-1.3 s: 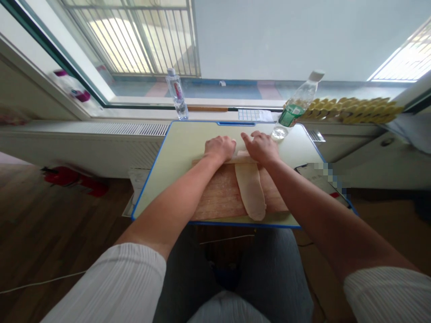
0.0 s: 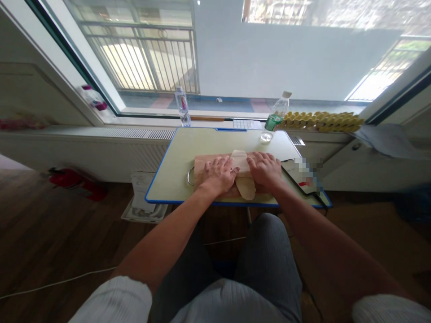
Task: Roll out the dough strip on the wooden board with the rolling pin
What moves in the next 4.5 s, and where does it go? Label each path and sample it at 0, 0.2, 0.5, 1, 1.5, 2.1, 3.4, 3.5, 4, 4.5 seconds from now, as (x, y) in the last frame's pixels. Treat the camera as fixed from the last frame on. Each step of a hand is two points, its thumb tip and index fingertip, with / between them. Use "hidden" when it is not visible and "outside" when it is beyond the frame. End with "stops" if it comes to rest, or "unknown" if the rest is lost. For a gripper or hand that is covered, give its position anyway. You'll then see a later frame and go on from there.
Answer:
wooden rolling pin: (240, 174) (240, 170) (240, 168) (240, 169) (242, 171) (241, 170) (234, 160) (234, 160) (236, 162) (240, 168)
left hand: (237, 167)/(234, 160) (237, 161)/(233, 155) (236, 157)/(233, 152) (237, 159)/(232, 153) (238, 168)/(233, 158) (237, 160)/(231, 154) (233, 143)/(227, 145) (233, 144)/(227, 146) (234, 148)/(230, 148) (235, 158)/(231, 156)

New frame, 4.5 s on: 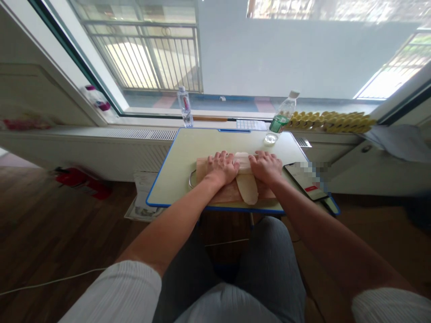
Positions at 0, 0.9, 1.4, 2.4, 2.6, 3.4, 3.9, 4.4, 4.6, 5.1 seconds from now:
wooden rolling pin: (242, 171) (238, 164) (235, 160) (235, 160) (236, 161) (242, 170) (241, 169) (238, 162) (236, 161) (234, 158)
left hand: (238, 161)/(234, 158) (234, 150)/(231, 151) (231, 142)/(228, 144) (232, 143)/(229, 145) (233, 145)/(229, 148) (237, 163)/(233, 160) (237, 160)/(232, 159) (235, 150)/(232, 148) (234, 148)/(231, 147) (231, 139)/(229, 139)
right hand: (251, 156)/(256, 153) (245, 147)/(251, 146) (241, 140)/(250, 141) (240, 140)/(250, 142) (241, 142)/(251, 144) (251, 159)/(253, 158) (250, 157)/(252, 157) (242, 146)/(248, 146) (240, 144)/(247, 143) (239, 137)/(248, 137)

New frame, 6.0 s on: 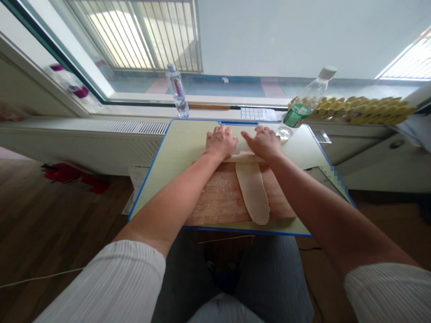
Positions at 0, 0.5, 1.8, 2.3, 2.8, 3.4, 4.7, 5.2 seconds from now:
wooden rolling pin: (238, 159) (239, 160) (246, 194) (262, 168) (269, 167) (270, 168) (275, 180) (255, 155)
flat dough strip: (252, 188) (252, 188) (252, 188) (252, 188) (252, 188) (248, 160) (232, 175) (223, 172)
wooden cutting board with metal handle: (239, 190) (239, 190) (239, 190) (239, 190) (239, 190) (239, 190) (234, 190) (230, 177)
left hand: (236, 137)/(232, 135) (238, 141)/(233, 141) (233, 200)/(235, 189) (254, 221)/(260, 209) (249, 214)/(258, 213) (246, 156)/(244, 152) (196, 178)/(200, 174) (195, 192)/(194, 185)
right hand: (242, 132)/(255, 132) (243, 135)/(255, 135) (262, 200)/(263, 190) (273, 186)/(271, 184) (278, 185)/(276, 185) (279, 186)/(276, 184) (284, 199)/(283, 201) (259, 165)/(263, 166)

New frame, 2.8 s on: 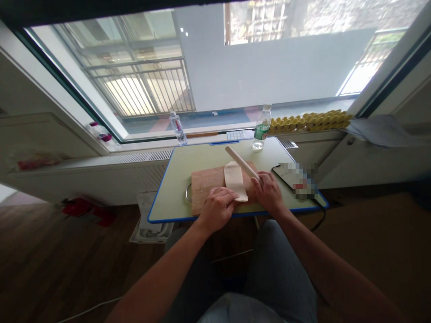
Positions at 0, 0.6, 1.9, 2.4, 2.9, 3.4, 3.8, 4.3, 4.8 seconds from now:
wooden rolling pin: (246, 167) (247, 167) (252, 175) (237, 161) (235, 168) (250, 185) (241, 174) (235, 174) (229, 181)
flat dough strip: (235, 182) (225, 160) (222, 178) (215, 175) (214, 182) (227, 198) (232, 198) stops
wooden cutting board with metal handle: (226, 188) (226, 188) (225, 189) (220, 179) (221, 182) (234, 197) stops
left hand: (235, 200)/(242, 199) (220, 156)/(221, 155) (196, 184)/(199, 181) (196, 194)/(195, 189) (208, 211)/(206, 197) (214, 229)/(213, 219) (215, 191)/(215, 187) (225, 200)/(223, 190) (217, 177)/(218, 172)
right hand: (254, 178)/(255, 179) (254, 178)/(254, 179) (259, 187)/(262, 191) (240, 167)/(245, 168) (240, 176)/(244, 178) (258, 195)/(264, 200) (254, 185)/(256, 186) (246, 180)/(247, 181) (239, 173)/(240, 178)

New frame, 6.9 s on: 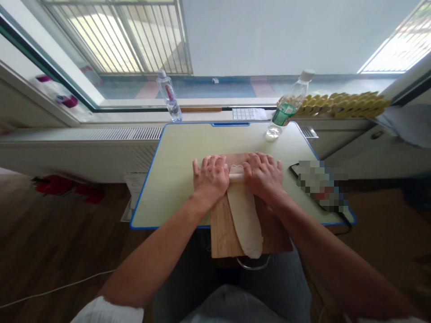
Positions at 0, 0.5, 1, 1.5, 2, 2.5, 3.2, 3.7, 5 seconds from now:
wooden rolling pin: (236, 179) (234, 166) (237, 177) (235, 168) (237, 178) (235, 167) (235, 166) (236, 173) (234, 162)
left hand: (226, 166)/(227, 158) (224, 150)/(224, 148) (231, 168)/(228, 159) (229, 154)/(229, 148) (232, 173)/(230, 161) (227, 156)/(227, 146) (227, 154)/(227, 146) (231, 164)/(228, 155) (226, 150)/(225, 153)
right hand: (247, 163)/(250, 155) (239, 146)/(245, 140) (246, 168)/(251, 156) (244, 154)/(247, 143) (243, 161)/(246, 152) (238, 145)/(243, 140) (237, 143)/(243, 141) (241, 155)/(245, 148) (236, 139)/(242, 140)

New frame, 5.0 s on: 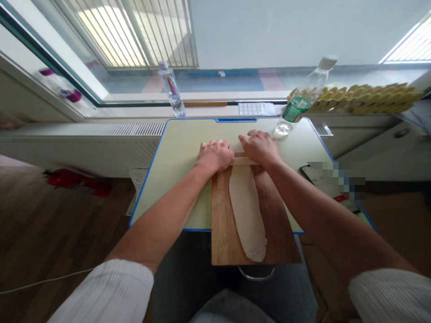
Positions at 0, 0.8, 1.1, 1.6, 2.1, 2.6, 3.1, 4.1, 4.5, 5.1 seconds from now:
wooden rolling pin: (239, 161) (240, 187) (239, 182) (236, 172) (235, 171) (237, 175) (233, 167) (235, 166) (233, 159) (233, 157)
left hand: (230, 148)/(229, 151) (237, 195)/(232, 179) (229, 175)/(227, 165) (224, 162)/(223, 151) (224, 161)/(223, 151) (225, 168)/(223, 156) (222, 157)/(222, 150) (222, 157)/(222, 152) (222, 146)/(223, 144) (223, 144)/(224, 140)
right hand: (242, 136)/(248, 137) (256, 182)/(255, 166) (247, 162)/(251, 151) (239, 148)/(245, 139) (239, 144)/(246, 139) (241, 151)/(247, 144) (234, 134)/(243, 135) (244, 155)/(245, 151) (240, 144)/(244, 138) (240, 143)/(244, 138)

